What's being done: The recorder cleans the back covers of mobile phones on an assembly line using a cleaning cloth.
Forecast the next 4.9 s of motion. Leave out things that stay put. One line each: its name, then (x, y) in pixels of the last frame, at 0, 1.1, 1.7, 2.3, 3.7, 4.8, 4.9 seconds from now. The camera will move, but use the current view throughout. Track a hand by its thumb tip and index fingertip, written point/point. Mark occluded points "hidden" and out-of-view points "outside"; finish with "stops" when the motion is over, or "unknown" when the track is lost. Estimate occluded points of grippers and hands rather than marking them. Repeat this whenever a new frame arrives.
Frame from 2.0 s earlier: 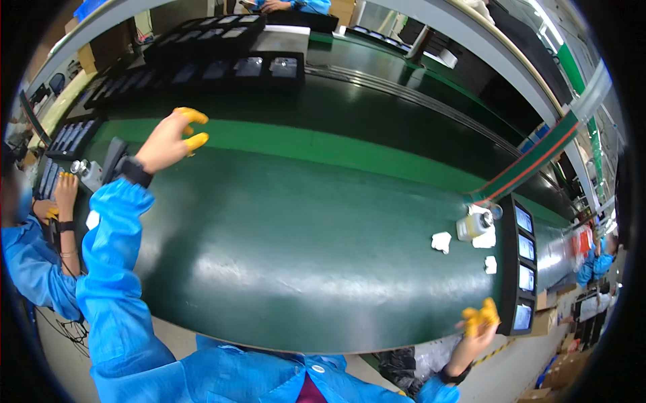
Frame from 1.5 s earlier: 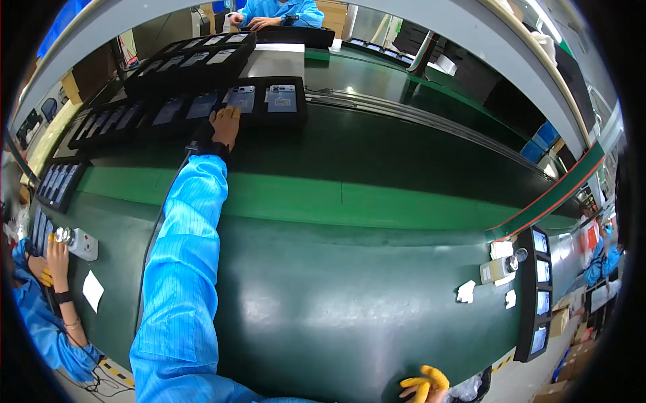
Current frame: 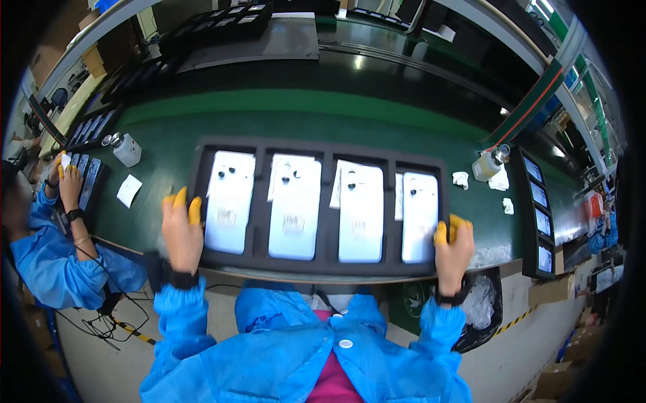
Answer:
black foam phone tray: (325, 210) (322, 225) stops
light blue smartphone: (230, 201) (224, 221) (230, 225) (230, 225) (231, 228) (235, 224) (235, 225)
light blue smartphone: (295, 208) (292, 226) stops
light blue smartphone: (360, 215) (360, 229) stops
light blue smartphone: (420, 219) (419, 228) (412, 230) stops
left hand: (193, 203)/(183, 191) (186, 228)/(177, 220) (189, 216)/(174, 205) (249, 176)/(242, 172) (240, 196)/(240, 187) (254, 193)/(242, 179) (250, 195)/(241, 180)
right hand: (442, 226)/(451, 219) (442, 246)/(452, 236) (448, 238)/(455, 230) (392, 177)/(402, 173) (390, 203)/(397, 198) (399, 209)/(405, 180) (399, 211)/(404, 181)

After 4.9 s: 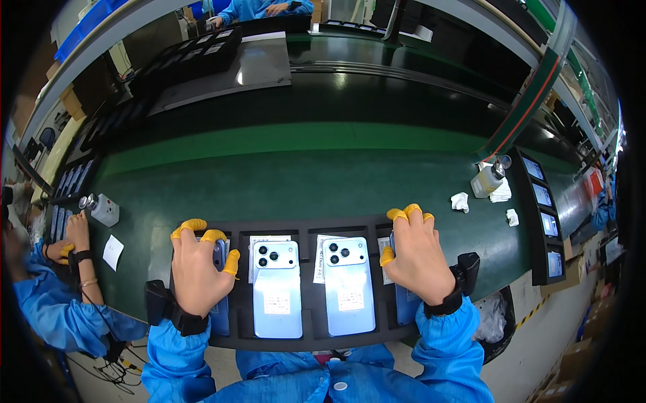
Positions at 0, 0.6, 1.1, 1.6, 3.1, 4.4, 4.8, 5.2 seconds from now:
light blue smartphone: (217, 290) (217, 256) (217, 257) (217, 250) (206, 246) stops
light blue smartphone: (277, 289) (277, 289) (277, 289) (277, 289) (276, 245) (276, 251) stops
light blue smartphone: (348, 286) (348, 286) (348, 286) (348, 286) (336, 240) (335, 246) stops
light blue smartphone: (409, 280) (408, 241) (404, 227) (408, 237) stops
left hand: (229, 256)/(217, 241) (234, 225)/(218, 193) (225, 219)/(218, 196) (229, 209)/(215, 195) (289, 212)/(276, 181) (290, 224)/(282, 193) (289, 224)/(282, 193) unknown
right hand: (393, 252)/(396, 219) (379, 218)/(402, 192) (386, 209)/(402, 180) (385, 216)/(400, 188) (311, 215)/(328, 178) (314, 224)/(330, 193) stops

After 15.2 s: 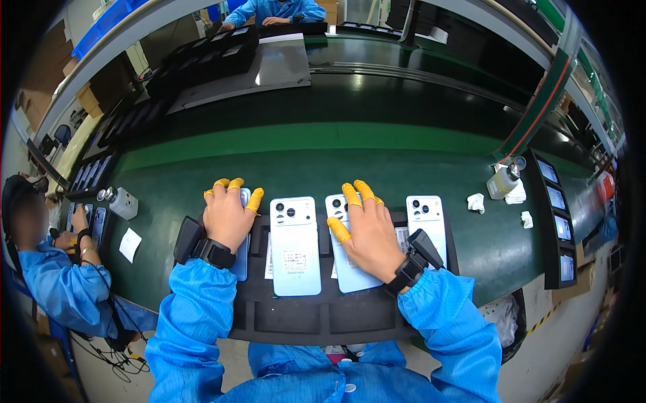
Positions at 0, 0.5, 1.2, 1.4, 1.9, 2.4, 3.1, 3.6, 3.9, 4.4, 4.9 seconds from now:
right hand: (334, 222)/(349, 194) (334, 221)/(350, 193) (336, 221)/(351, 190) (335, 220)/(350, 190) (341, 216)/(354, 189) (400, 207)/(419, 188) (408, 200)/(422, 187) (395, 204)/(413, 193) stops

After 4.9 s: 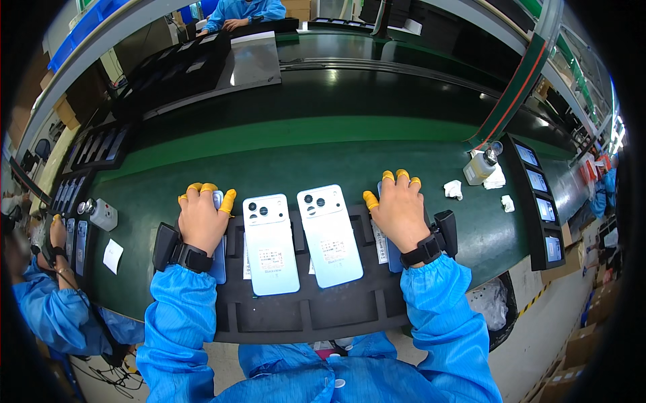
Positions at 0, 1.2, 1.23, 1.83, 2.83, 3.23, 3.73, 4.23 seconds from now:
clear protective film: hidden hidden hidden hidden (403, 222) (403, 222) (403, 222) (445, 179)
left hand: (228, 196)/(209, 191) (225, 196)/(207, 190) (226, 196)/(208, 190) (227, 196)/(210, 191) (219, 197)/(206, 184) (242, 193)/(227, 174) (383, 308)/(401, 270) (391, 311)/(402, 271)
right hand: (370, 196)/(388, 185) (369, 198)/(387, 185) (369, 198)/(387, 185) (369, 199)/(386, 185) (401, 280)/(404, 265) (405, 265)/(406, 256) (414, 248)/(410, 246) (487, 200)/(478, 194)

